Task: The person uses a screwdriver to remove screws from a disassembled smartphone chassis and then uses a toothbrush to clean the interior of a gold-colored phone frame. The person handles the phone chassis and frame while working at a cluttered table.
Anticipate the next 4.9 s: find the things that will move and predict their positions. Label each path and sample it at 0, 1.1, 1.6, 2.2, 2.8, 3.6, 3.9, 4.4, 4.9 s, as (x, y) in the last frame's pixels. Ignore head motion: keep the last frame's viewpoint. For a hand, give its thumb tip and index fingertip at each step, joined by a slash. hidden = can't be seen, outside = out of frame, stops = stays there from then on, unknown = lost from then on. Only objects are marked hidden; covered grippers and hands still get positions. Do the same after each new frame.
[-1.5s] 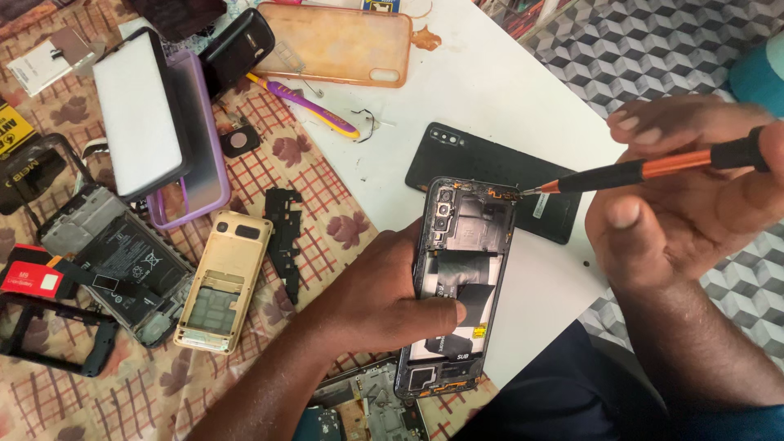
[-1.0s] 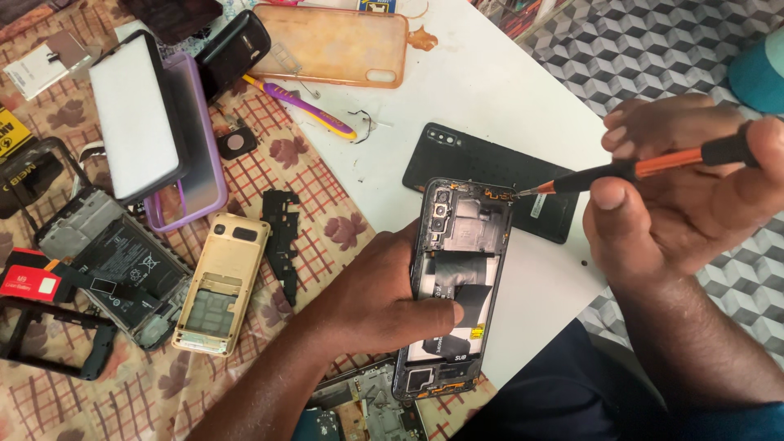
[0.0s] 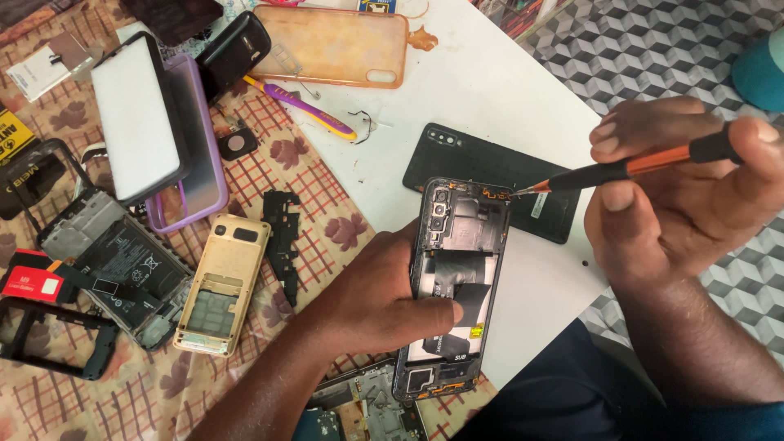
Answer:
right hand: (595, 190)/(755, 134) (603, 191)/(749, 139) (606, 189)/(745, 137) (606, 186)/(744, 138) (595, 183)/(732, 127) (604, 190)/(738, 136) (599, 191)/(739, 133) (597, 182)/(741, 122) (603, 186)/(730, 128)

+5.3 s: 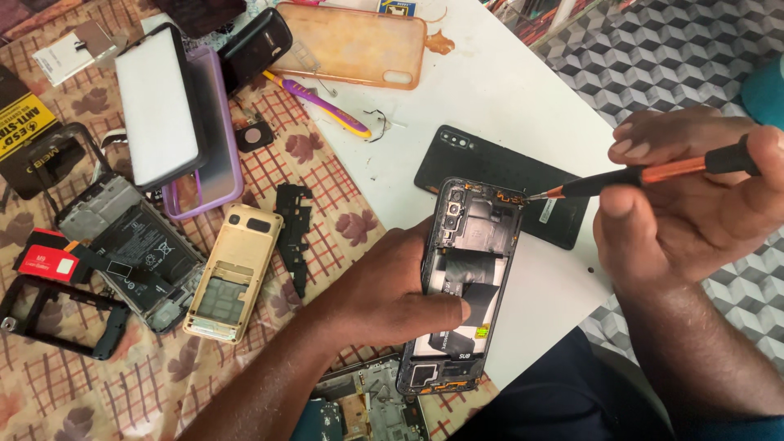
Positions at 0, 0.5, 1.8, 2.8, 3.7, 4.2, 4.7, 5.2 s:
right hand: (619, 194)/(746, 140) (623, 191)/(744, 139) (601, 185)/(764, 145) (609, 179)/(751, 142) (599, 180)/(745, 138) (593, 189)/(734, 146) (590, 191)/(750, 146) (604, 182)/(739, 134)

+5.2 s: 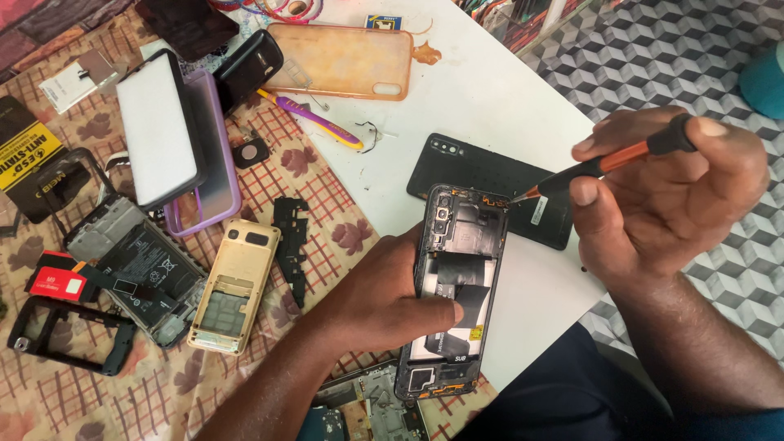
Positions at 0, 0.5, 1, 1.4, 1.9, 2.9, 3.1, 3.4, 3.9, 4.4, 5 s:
orange and black screwdriver: (603, 164) (599, 175) (595, 179) (596, 176) (594, 176) (605, 177) (612, 172) (602, 179) (596, 184) (598, 189) (603, 181)
left hand: (448, 313)/(463, 255) (449, 313)/(465, 253) (451, 313)/(465, 252) (450, 312)/(464, 251) (449, 313)/(465, 253) (450, 314)/(470, 253) (450, 313)/(469, 253) (451, 313)/(467, 253) (450, 314)/(467, 250) (460, 312)/(470, 253) (469, 299)/(467, 252)
right hand: (579, 181)/(695, 127) (576, 185)/(691, 149) (580, 189)/(686, 152) (569, 188)/(684, 150) (578, 187)/(686, 150) (571, 183)/(696, 153) (576, 179)/(717, 143) (574, 179)/(700, 149) (568, 186)/(687, 156) (569, 190)/(678, 166) (567, 188)/(690, 154)

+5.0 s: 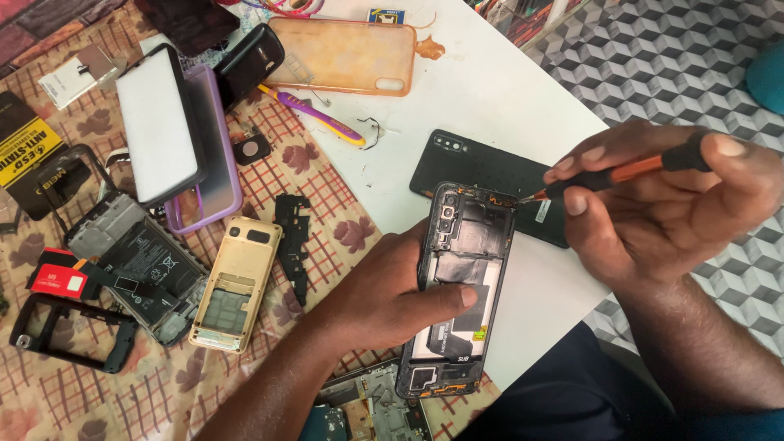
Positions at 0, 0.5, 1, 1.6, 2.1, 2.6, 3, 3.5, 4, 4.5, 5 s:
orange and black screwdriver: (612, 176) (609, 191) (604, 169) (629, 180) (531, 215) (535, 202) (533, 206) (530, 216) (513, 212) (683, 166) (666, 213)
left hand: (473, 295)/(471, 248) (472, 296)/(472, 242) (466, 297)/(468, 251) (476, 292)/(471, 243) (485, 298)/(481, 230) (485, 303)/(479, 230) (485, 301)/(478, 234) (482, 303)/(480, 229) (483, 307)/(480, 229) (470, 293)/(474, 235) (466, 296)/(474, 238)
right hand: (575, 183)/(705, 148) (584, 198)/(703, 159) (557, 195)/(713, 126) (569, 182)/(567, 157) (500, 264)/(508, 201) (502, 257)/(518, 187) (500, 259)/(513, 195) (498, 263)/(504, 203) (490, 262)/(494, 206) (626, 189)/(611, 141) (612, 227)/(613, 173)

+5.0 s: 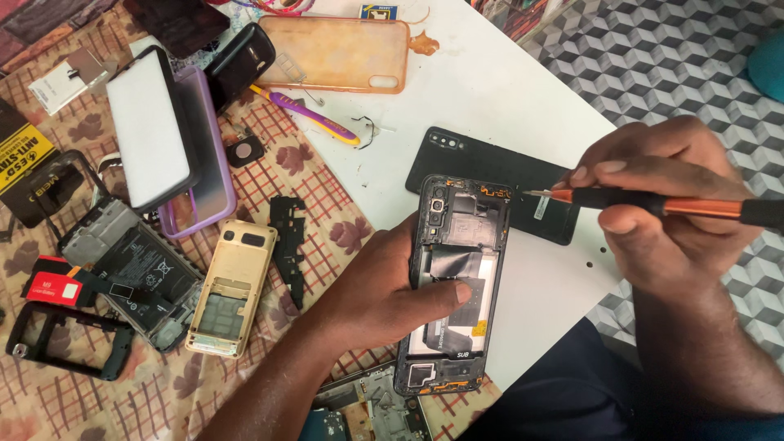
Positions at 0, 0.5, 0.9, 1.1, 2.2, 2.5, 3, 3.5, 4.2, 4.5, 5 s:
black smartphone chassis: (453, 284) (452, 275) (452, 263) (454, 265) (450, 248) (452, 246) (459, 247) (459, 252) (452, 247) stops
orange and black screwdriver: (659, 205) (654, 204) (623, 224) (597, 199) (666, 342) (645, 371) (606, 347) (650, 304) (662, 327) (652, 328) (608, 336)
left hand: (461, 292)/(468, 233) (460, 283)/(465, 223) (462, 274)/(458, 211) (465, 274)/(459, 217) (458, 271)/(446, 199) (459, 268)/(446, 198) (463, 268)/(448, 196) (464, 269)/(452, 188) (461, 266)/(449, 200) stops
right hand: (605, 219)/(606, 166) (620, 225)/(607, 172) (601, 230)/(604, 185) (577, 211)/(565, 180) (655, 367)/(658, 322) (633, 394)/(631, 351) (595, 319)/(568, 296) (652, 313)/(633, 293) (617, 320)/(617, 334) (602, 310)/(611, 295) (579, 337)/(695, 340)

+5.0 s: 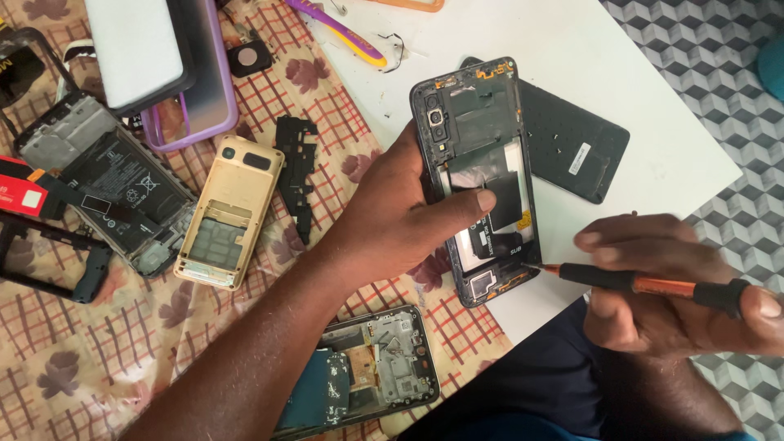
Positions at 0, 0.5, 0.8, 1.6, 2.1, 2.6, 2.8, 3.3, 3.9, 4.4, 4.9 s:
orange and black screwdriver: (635, 283) (638, 289) (641, 285) (639, 299) (638, 298) (640, 301) (641, 308) (646, 300) (640, 298) (646, 297) (650, 300)
right hand: (595, 286)/(741, 284) (584, 295)/(743, 304) (595, 280)/(744, 300) (597, 310)/(754, 325) (596, 300)/(740, 324) (597, 299)/(729, 306) (598, 321)/(753, 343) (601, 297)/(740, 312) (594, 300)/(745, 324) (591, 330)/(768, 330) (597, 309)/(769, 327)

